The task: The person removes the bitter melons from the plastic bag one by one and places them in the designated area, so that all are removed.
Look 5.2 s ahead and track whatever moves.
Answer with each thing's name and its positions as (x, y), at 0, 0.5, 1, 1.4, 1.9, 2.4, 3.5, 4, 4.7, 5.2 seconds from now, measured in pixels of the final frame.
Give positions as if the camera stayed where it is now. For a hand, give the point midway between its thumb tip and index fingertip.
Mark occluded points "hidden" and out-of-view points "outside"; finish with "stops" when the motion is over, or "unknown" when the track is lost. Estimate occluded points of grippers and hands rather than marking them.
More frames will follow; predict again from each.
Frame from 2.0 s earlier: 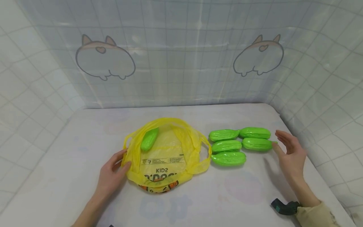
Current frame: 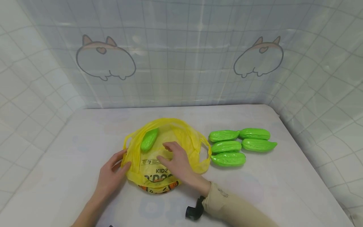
green bitter melon: (149, 139) (149, 139) (149, 139) (150, 140) (152, 139) (157, 138) (160, 140) (161, 142) (166, 145) (169, 150)
right hand: (154, 152) (146, 147) (144, 146) (144, 144) (148, 144) (151, 143) (158, 145) (162, 145) (170, 147) (174, 151)

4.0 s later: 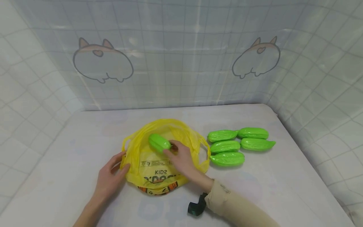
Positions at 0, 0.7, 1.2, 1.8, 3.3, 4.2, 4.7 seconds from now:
green bitter melon: (160, 143) (164, 146) (167, 151) (175, 154) (225, 153) (246, 152) (259, 152)
right hand: (160, 146) (169, 148) (173, 152) (182, 155) (236, 153) (260, 153) (271, 153)

